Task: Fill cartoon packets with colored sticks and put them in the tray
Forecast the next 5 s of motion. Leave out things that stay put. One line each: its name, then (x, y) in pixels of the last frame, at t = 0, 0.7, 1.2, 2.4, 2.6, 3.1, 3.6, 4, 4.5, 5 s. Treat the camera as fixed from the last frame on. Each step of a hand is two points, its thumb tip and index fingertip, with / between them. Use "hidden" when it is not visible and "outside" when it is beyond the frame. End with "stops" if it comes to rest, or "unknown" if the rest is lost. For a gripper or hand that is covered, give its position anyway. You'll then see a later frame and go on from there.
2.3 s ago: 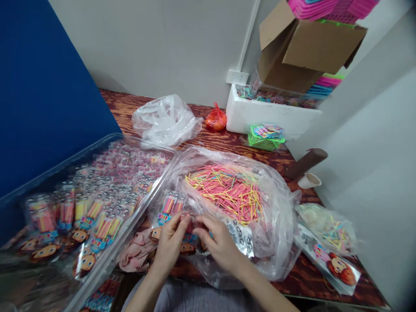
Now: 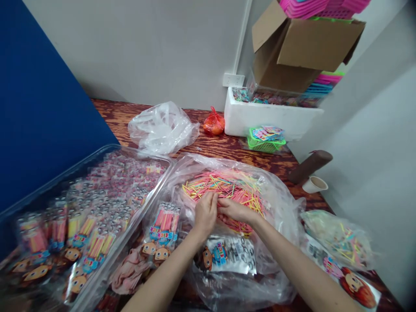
clear cartoon girl packet: (227, 255) (227, 255) (227, 255) (227, 255) (227, 255) (227, 256) (222, 250) (212, 250) (205, 244) (199, 245)
bunch of pink sticks: (218, 204) (230, 243) (232, 242) (237, 232) (237, 232) (241, 233) (247, 232) (248, 229) (229, 203) (218, 213)
left hand: (215, 193)/(220, 195) (218, 246)/(227, 237) (222, 250)/(221, 226) (222, 244)/(222, 222) (226, 249)/(229, 234) (224, 242)/(225, 247) (214, 236)/(222, 232) (199, 227)/(205, 224) (203, 228)/(208, 227) (200, 232)/(205, 228)
right hand: (212, 211)/(216, 214) (227, 244)/(223, 247) (228, 242)/(223, 242) (230, 231)/(223, 234) (231, 230)/(224, 233) (235, 231)/(227, 235) (240, 230)/(233, 232) (240, 227)/(234, 229) (229, 197)/(228, 198) (212, 207)/(209, 211)

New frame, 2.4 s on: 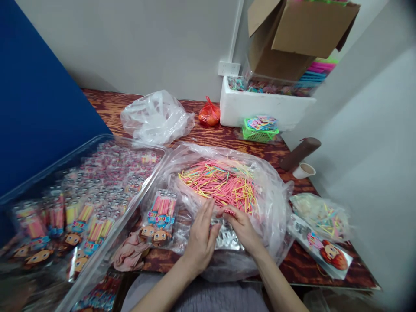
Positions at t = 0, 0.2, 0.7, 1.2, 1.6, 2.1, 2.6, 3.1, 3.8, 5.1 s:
clear cartoon girl packet: (222, 237) (222, 237) (220, 235) (216, 231) (206, 229) (201, 224) (197, 224) (187, 225) (166, 217) (164, 220)
bunch of pink sticks: (229, 213) (230, 213) (233, 214) (239, 212) (240, 210) (222, 186) (212, 195) (189, 217) (168, 207) (167, 207)
left hand: (216, 224)/(216, 204) (220, 230)/(222, 216) (218, 223)/(219, 228) (209, 219)/(216, 215) (195, 210)/(201, 208) (198, 211)/(203, 210) (195, 214)/(200, 211) (184, 216)/(188, 211) (158, 207)/(149, 196) (189, 213)/(191, 199)
right hand: (223, 212)/(217, 215) (224, 211)/(217, 215) (227, 211)/(220, 215) (232, 210)/(225, 212) (232, 207)/(227, 210) (221, 179)/(221, 181) (206, 189)/(203, 193) (192, 204)/(187, 206) (231, 186)/(223, 187) (215, 180)/(215, 186)

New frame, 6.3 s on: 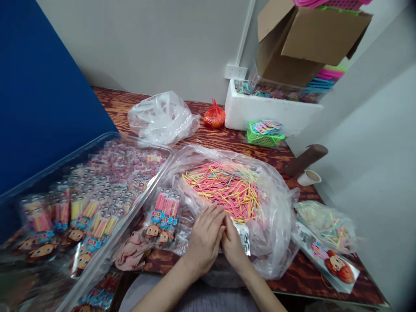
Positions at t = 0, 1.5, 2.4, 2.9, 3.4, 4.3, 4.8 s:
clear cartoon girl packet: (224, 237) (223, 239) (205, 226) (200, 226) (195, 224) (189, 219) (183, 221)
bunch of pink sticks: hidden (237, 224) (235, 219) (227, 217) (220, 209) (191, 212) (189, 216)
left hand: (222, 230)/(230, 213) (219, 225)/(223, 223) (196, 211)/(202, 210) (191, 215)/(198, 215) (188, 221)/(195, 219) (187, 214)/(192, 209) (181, 213)/(185, 212)
right hand: (218, 224)/(213, 212) (229, 222)/(221, 221) (229, 217)/(221, 217) (221, 215)/(213, 216) (218, 206)/(213, 205) (195, 204)/(192, 194) (231, 196)/(226, 198)

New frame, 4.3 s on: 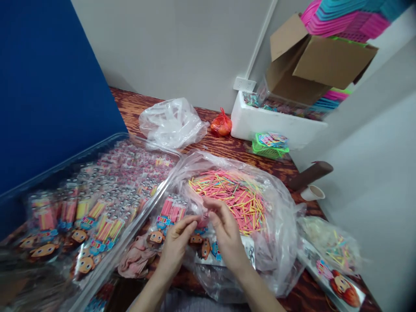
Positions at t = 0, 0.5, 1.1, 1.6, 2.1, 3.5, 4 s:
clear cartoon girl packet: (200, 228) (192, 228) (194, 230) (194, 233) (194, 244) (174, 221) (168, 222)
bunch of pink sticks: (203, 221) (199, 224) (200, 225) (199, 230) (198, 238) (174, 211) (172, 210)
single pink stick: hidden hidden (214, 211) (203, 222) hidden hidden hidden
left hand: (197, 222)/(201, 217) (191, 220)/(195, 220) (194, 220)/(197, 219) (194, 223)/(198, 225) (192, 231)/(195, 232) (175, 215)/(164, 199) (203, 224)/(204, 209)
right hand: (210, 214)/(206, 202) (238, 206)/(232, 208) (227, 205)/(230, 197) (213, 215)/(213, 209) (207, 224)/(206, 226) (238, 213)/(236, 212) (241, 209)/(240, 211)

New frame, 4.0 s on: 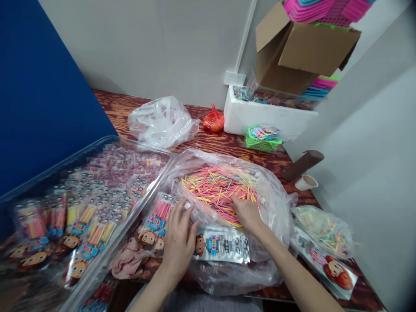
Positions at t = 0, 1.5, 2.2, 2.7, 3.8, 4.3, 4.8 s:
clear cartoon girl packet: (221, 245) (221, 245) (221, 245) (222, 245) (209, 232) (206, 232) (206, 229)
bunch of pink and yellow sticks: hidden hidden (235, 233) (239, 231) (237, 213) (240, 210) (236, 218)
left hand: (194, 221)/(194, 206) (238, 252)/(243, 225) (226, 246)/(227, 232) (225, 229)/(224, 232) (201, 212)/(206, 213) (196, 214)/(202, 214) (195, 214)/(200, 214)
right hand: (234, 203)/(232, 205) (227, 232)/(220, 228) (231, 234)/(223, 234) (233, 231)/(226, 230) (233, 215)/(231, 214) (235, 208)/(228, 206) (230, 216)/(223, 215)

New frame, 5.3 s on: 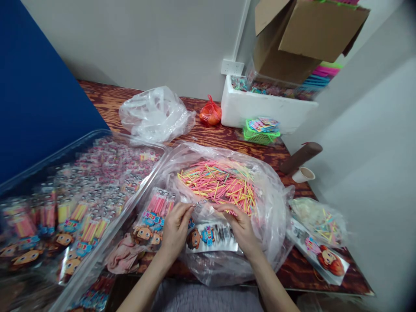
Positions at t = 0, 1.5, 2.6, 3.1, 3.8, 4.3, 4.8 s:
clear cartoon girl packet: (203, 224) (193, 226) (195, 226) (195, 226) (188, 225) (174, 235) (174, 239)
bunch of pink and yellow sticks: (231, 213) (224, 218) (224, 219) (224, 219) (228, 201) (202, 199) (204, 199)
left hand: (192, 209)/(196, 209) (185, 214)/(189, 214) (185, 215)/(189, 215) (186, 215)/(189, 215) (184, 216)/(189, 217) (185, 217)/(189, 224) (187, 218)/(189, 231)
right hand: (225, 212)/(217, 212) (219, 218)/(212, 219) (218, 218)/(210, 216) (219, 217)/(211, 218) (222, 199)/(219, 202) (201, 193)/(199, 194) (206, 188)/(203, 191)

